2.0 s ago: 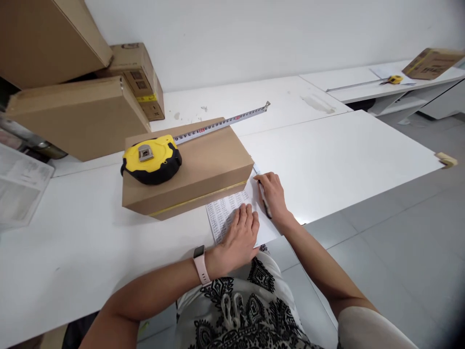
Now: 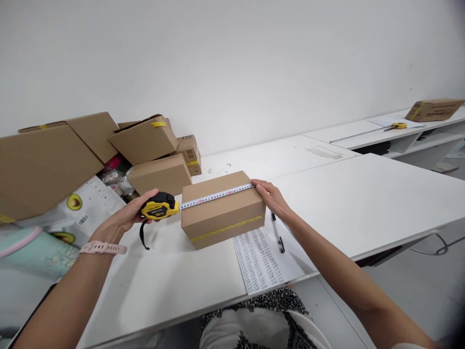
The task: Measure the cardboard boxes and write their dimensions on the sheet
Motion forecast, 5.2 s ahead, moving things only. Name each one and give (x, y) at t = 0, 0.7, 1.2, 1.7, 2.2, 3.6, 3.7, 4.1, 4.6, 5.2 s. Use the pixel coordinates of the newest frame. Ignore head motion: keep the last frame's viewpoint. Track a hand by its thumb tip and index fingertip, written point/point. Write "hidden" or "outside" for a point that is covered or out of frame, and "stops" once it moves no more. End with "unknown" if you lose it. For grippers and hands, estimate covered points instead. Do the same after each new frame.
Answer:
yellow and black tape measure: (160, 207) (161, 206) (161, 206) (161, 221) (257, 257) (199, 297) (190, 289) (156, 256) (174, 249) (257, 265)
cardboard box with yellow tape stripe: (222, 209) (222, 209) (222, 209) (222, 209) (222, 209) (222, 209) (222, 209) (225, 201) (230, 199) (231, 199)
left hand: (160, 191)/(162, 203) (152, 191)/(157, 201) (152, 190)/(158, 201) (145, 206)/(159, 212) (261, 261)/(261, 240) (203, 282)/(200, 249) unknown
right hand: (256, 183)/(249, 182) (256, 187)/(251, 181) (257, 187)/(251, 181) (256, 171)/(254, 162) (227, 172)/(221, 173) (266, 170)/(260, 169) (273, 192)/(265, 185) (262, 185)/(254, 176) (256, 177)/(254, 168) (234, 166)/(231, 168)

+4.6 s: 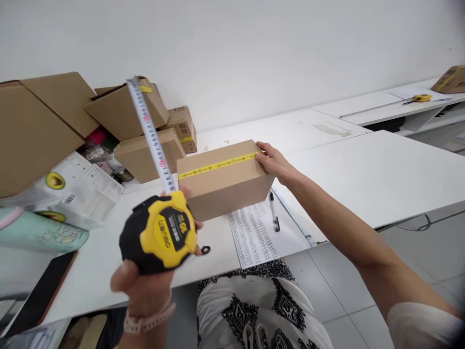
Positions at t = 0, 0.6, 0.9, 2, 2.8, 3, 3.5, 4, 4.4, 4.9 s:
yellow and black tape measure: (160, 234) (251, 248) (255, 245) (193, 256) (169, 188) (174, 180) (202, 174) (197, 174) stops
black and clear pen: (274, 211) (274, 211) (274, 211) (274, 211) (274, 211) (274, 211) (276, 216) (303, 208) (289, 209) (291, 203)
left hand: (132, 267)/(161, 194) (238, 247)/(251, 215) (239, 243)/(260, 220) (198, 281)/(187, 215) (163, 188)/(172, 175) (183, 182)/(179, 165) (203, 176)/(202, 165) (275, 255)/(273, 231) (275, 260)/(279, 235) (275, 254)/(278, 235)
right hand: (255, 155)/(253, 145) (231, 142)/(228, 145) (230, 145)/(233, 150) (268, 117)/(263, 120) (249, 154)/(253, 158) (258, 153)/(258, 157) (267, 208)/(272, 208) (293, 205)/(294, 203) (270, 209)/(269, 210) (265, 209)/(273, 213)

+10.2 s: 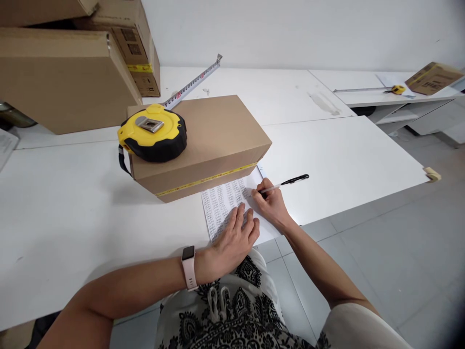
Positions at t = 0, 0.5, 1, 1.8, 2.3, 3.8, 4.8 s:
yellow and black tape measure: (153, 134) (153, 134) (153, 134) (155, 127) (58, 144) (67, 151) (163, 249)
black and clear pen: (280, 184) (280, 184) (290, 190) (266, 204) (273, 211) stops
left hand: (249, 238)/(256, 219) (249, 238)/(256, 219) (249, 238)/(256, 218) (178, 143)/(136, 107) outside/(40, 118) (14, 122)/(61, 139) (105, 283)/(146, 257)
right hand: (252, 191)/(258, 195) (252, 190)/(259, 195) (257, 186)/(261, 190) (264, 187)/(256, 180) (297, 159)/(290, 149) (246, 137)/(240, 112) (294, 36)/outside

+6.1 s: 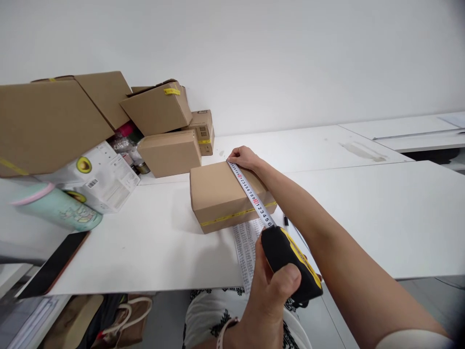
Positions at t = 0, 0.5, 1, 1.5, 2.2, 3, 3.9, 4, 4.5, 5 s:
yellow and black tape measure: (291, 265) (285, 266) (189, 254) (163, 212) (190, 214) (308, 280) (287, 309) (253, 294) (189, 219) (192, 238)
cardboard box with yellow tape stripe: (230, 196) (230, 196) (230, 196) (245, 190) (245, 190) (249, 196) (249, 196) (249, 196) (242, 182) (241, 195)
left hand: (293, 268)/(282, 230) (287, 267)/(282, 235) (192, 269)/(178, 229) (153, 231)/(166, 188) (195, 234)/(192, 189) (307, 281)/(309, 251) outside/(260, 240) (269, 334)/(231, 234) (191, 231)/(189, 195) (194, 250)/(188, 217)
right hand: (228, 162)/(230, 162) (227, 161)/(230, 161) (293, 171)/(283, 178) (280, 156)/(275, 150) (276, 159)/(276, 147) (239, 156)/(243, 159) (266, 121)/(260, 126) (282, 120)/(274, 127) (280, 163)/(274, 167) (285, 209)/(285, 189)

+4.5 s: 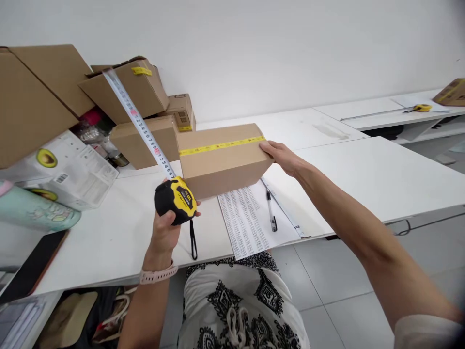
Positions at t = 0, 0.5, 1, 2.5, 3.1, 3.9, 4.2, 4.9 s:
yellow and black tape measure: (175, 201) (181, 220) (187, 168) (216, 153) (219, 150) stops
cardboard box with yellow tape stripe: (224, 161) (225, 177) (238, 163) stops
black and clear pen: (271, 210) (271, 210) (274, 210) (292, 203) (290, 194) (281, 187) stops
left hand: (177, 208)/(172, 178) (183, 229)/(175, 201) (196, 182)/(189, 143) (228, 170)/(220, 150) (266, 245)/(266, 219) (268, 250)/(268, 218) (268, 251)/(268, 218) unknown
right hand: (258, 142)/(254, 147) (264, 184)/(264, 167) (271, 208)/(271, 206) (289, 200)/(281, 211) (275, 193)/(271, 195) (261, 194)/(267, 197) stops

